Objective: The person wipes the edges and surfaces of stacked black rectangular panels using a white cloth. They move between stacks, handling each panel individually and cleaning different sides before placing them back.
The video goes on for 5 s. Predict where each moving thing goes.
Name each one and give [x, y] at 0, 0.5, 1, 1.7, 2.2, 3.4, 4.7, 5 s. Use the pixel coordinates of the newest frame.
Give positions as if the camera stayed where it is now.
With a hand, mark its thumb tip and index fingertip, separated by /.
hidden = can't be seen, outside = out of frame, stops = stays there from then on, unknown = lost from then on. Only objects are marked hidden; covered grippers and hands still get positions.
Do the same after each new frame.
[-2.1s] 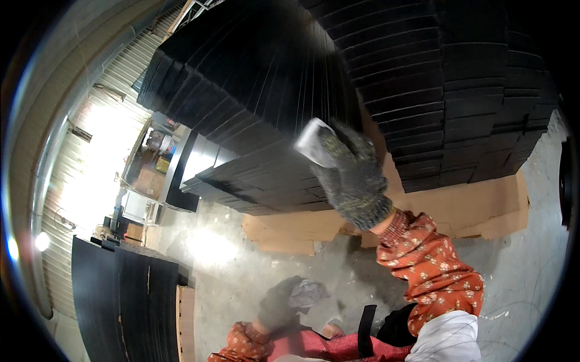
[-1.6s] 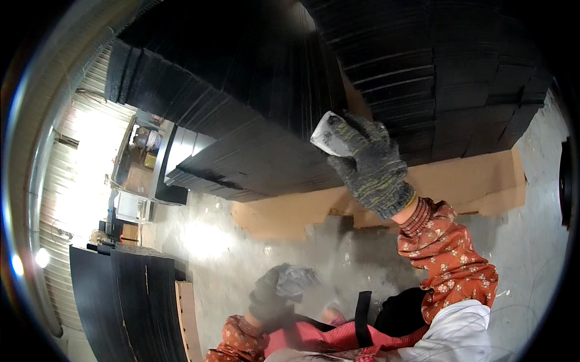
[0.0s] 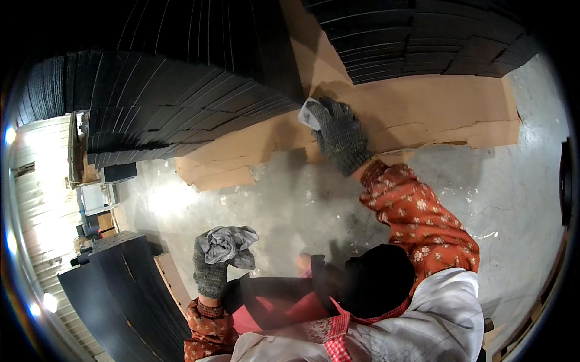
white and black sanding block: [310, 114] [299, 121] [311, 117] [318, 124] [326, 108] [323, 110] [327, 103] [332, 106]
crumpled grey-white cloth: [229, 246] [229, 245] [232, 248] [232, 250] [232, 250] [227, 253] [240, 251] [240, 252]
left hand: [230, 247]/[220, 235] [229, 247]/[217, 236] [227, 249]/[219, 236] [226, 256]/[215, 239] [222, 251]/[216, 240] [221, 258]/[210, 244] [235, 258]/[224, 239] [238, 260]/[226, 242]
right hand: [317, 131]/[314, 104] [303, 137]/[306, 118] [315, 131]/[316, 109] [328, 130]/[320, 125] [336, 103]/[323, 106] [327, 122]/[327, 101] [328, 118]/[330, 101] [342, 113]/[331, 104]

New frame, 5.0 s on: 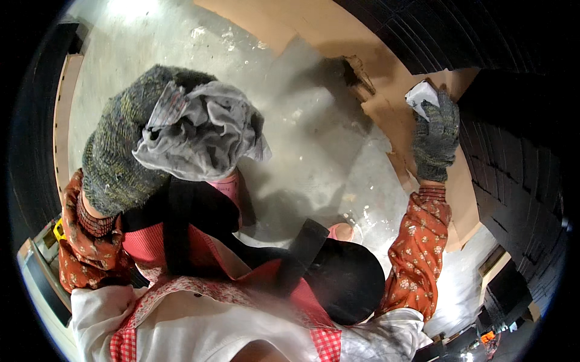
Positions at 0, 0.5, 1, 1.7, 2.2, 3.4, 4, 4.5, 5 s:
white and black sanding block: [421, 99] [421, 91] [427, 96] [425, 122] [410, 89] [505, 128] [520, 108] [527, 121] [528, 118]
crumpled grey-white cloth: [204, 131] [205, 126] [202, 134] [225, 117] [248, 63] [384, 79] [366, 69] stops
left hand: [190, 143]/[192, 98] [194, 133]/[199, 84] [177, 137]/[177, 92] [208, 129]/[218, 72] [236, 25]/outside [376, 84]/[403, 83] [368, 69]/[385, 71] [364, 68]/[384, 70] [367, 67]/[386, 63]
right hand: [418, 110]/[425, 100] [421, 104]/[427, 92] [424, 106]/[429, 92] [415, 135]/[432, 125] [406, 103]/[418, 87] [483, 134]/[507, 140] [506, 111]/[526, 121] [510, 122]/[534, 133] [509, 125]/[534, 133]

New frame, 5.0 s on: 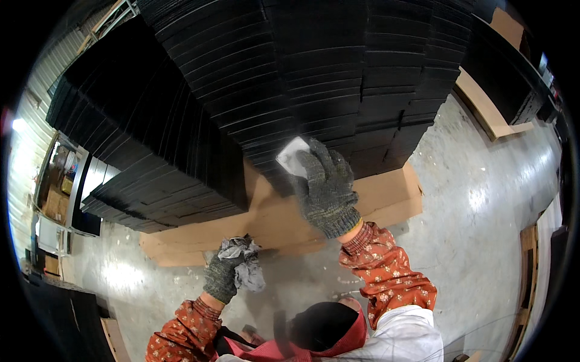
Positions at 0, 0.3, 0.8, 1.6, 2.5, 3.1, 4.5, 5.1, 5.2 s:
white and black sanding block: [294, 157] [303, 168] [327, 182] [349, 207] [349, 209] [306, 237] [218, 246] [189, 253] [191, 253]
crumpled grey-white cloth: [244, 261] [245, 260] [249, 227] [276, 147] [309, 169] [282, 258] [253, 270] [290, 142] [264, 143]
left hand: [244, 260]/[250, 245] [242, 260]/[250, 250] [246, 226]/[245, 207] [285, 174]/[294, 149] [310, 195]/[323, 183] [290, 260]/[285, 227] [222, 258]/[227, 236] [200, 265]/[191, 241] [199, 266]/[190, 242]
right hand: [301, 181]/[304, 154] [313, 189]/[310, 161] [329, 202]/[338, 177] [347, 225]/[360, 207] [347, 226]/[359, 209] [311, 257]/[312, 235] [268, 282]/[262, 263] [309, 168]/[306, 146] [292, 160]/[284, 139]

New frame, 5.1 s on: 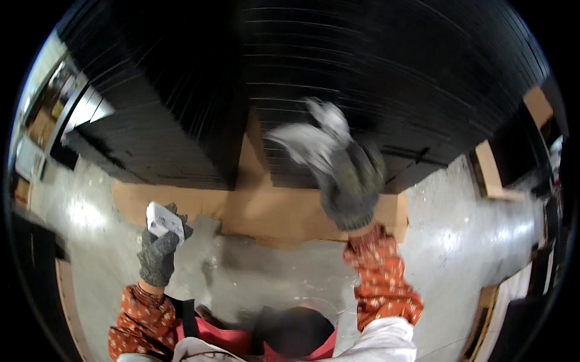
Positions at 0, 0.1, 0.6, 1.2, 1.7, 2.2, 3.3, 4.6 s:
white and black sanding block: [164, 222] [167, 222] [165, 223] [168, 225] stops
crumpled grey-white cloth: [313, 137] [284, 128] [265, 153] [280, 156] [277, 171] [270, 131] [250, 137] [319, 148]
right hand: [322, 169]/[330, 147] [307, 155]/[308, 130] [292, 163]/[285, 150] [325, 165]/[327, 152] [310, 179]/[303, 160] [315, 162]/[307, 138] [297, 158]/[295, 139] [336, 165]/[333, 139]

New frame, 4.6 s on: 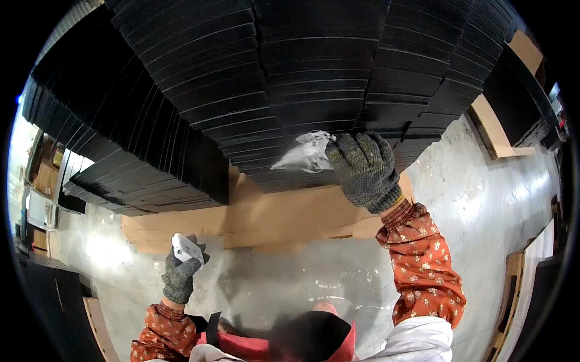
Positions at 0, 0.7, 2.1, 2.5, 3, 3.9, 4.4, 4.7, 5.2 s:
white and black sanding block: [187, 249] [181, 253] [215, 281] [215, 281] [205, 279] [188, 239] [193, 243] [227, 179] [216, 160]
crumpled grey-white cloth: [308, 153] [327, 183] [233, 195] [213, 168] [215, 199] [205, 271] [205, 285] [202, 275] [199, 277]
left hand: [194, 263]/[187, 236] [189, 265]/[184, 241] [222, 298]/[217, 274] [218, 300]/[213, 269] [216, 296]/[201, 264] [202, 251]/[194, 235] [204, 257]/[198, 237] [201, 257]/[191, 233] [204, 264]/[191, 239]
right hand: [329, 165]/[320, 142] [343, 197]/[342, 179] [247, 202]/[239, 190] [224, 176]/[216, 161] [238, 205]/[225, 195] [207, 261]/[200, 220] [206, 263]/[197, 230] [225, 203]/[230, 172] [218, 179]/[219, 149]

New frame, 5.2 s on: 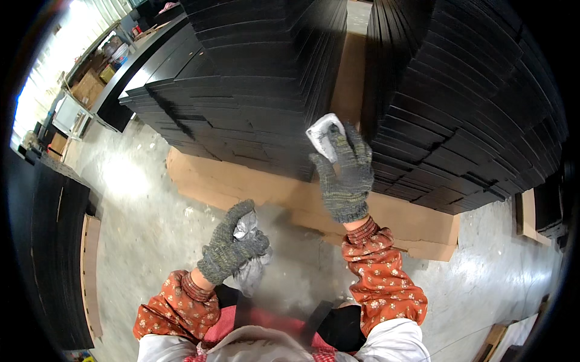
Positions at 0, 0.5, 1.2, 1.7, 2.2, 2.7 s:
white and black sanding block: [326, 137] [334, 140] [313, 178] [270, 176] [186, 149] hidden
crumpled grey-white cloth: [251, 256] [252, 256] [276, 236] [298, 252] hidden hidden
left hand: [264, 246]/[254, 209] [268, 242]/[253, 206] [284, 257]/[282, 218] [296, 255]/[296, 226] [275, 280]/[281, 255] [110, 306]/[108, 296]
right hand: [318, 158]/[336, 127] [325, 156]/[342, 132] [308, 199]/[316, 169] [272, 198]/[269, 166] [188, 177]/[186, 133] unknown

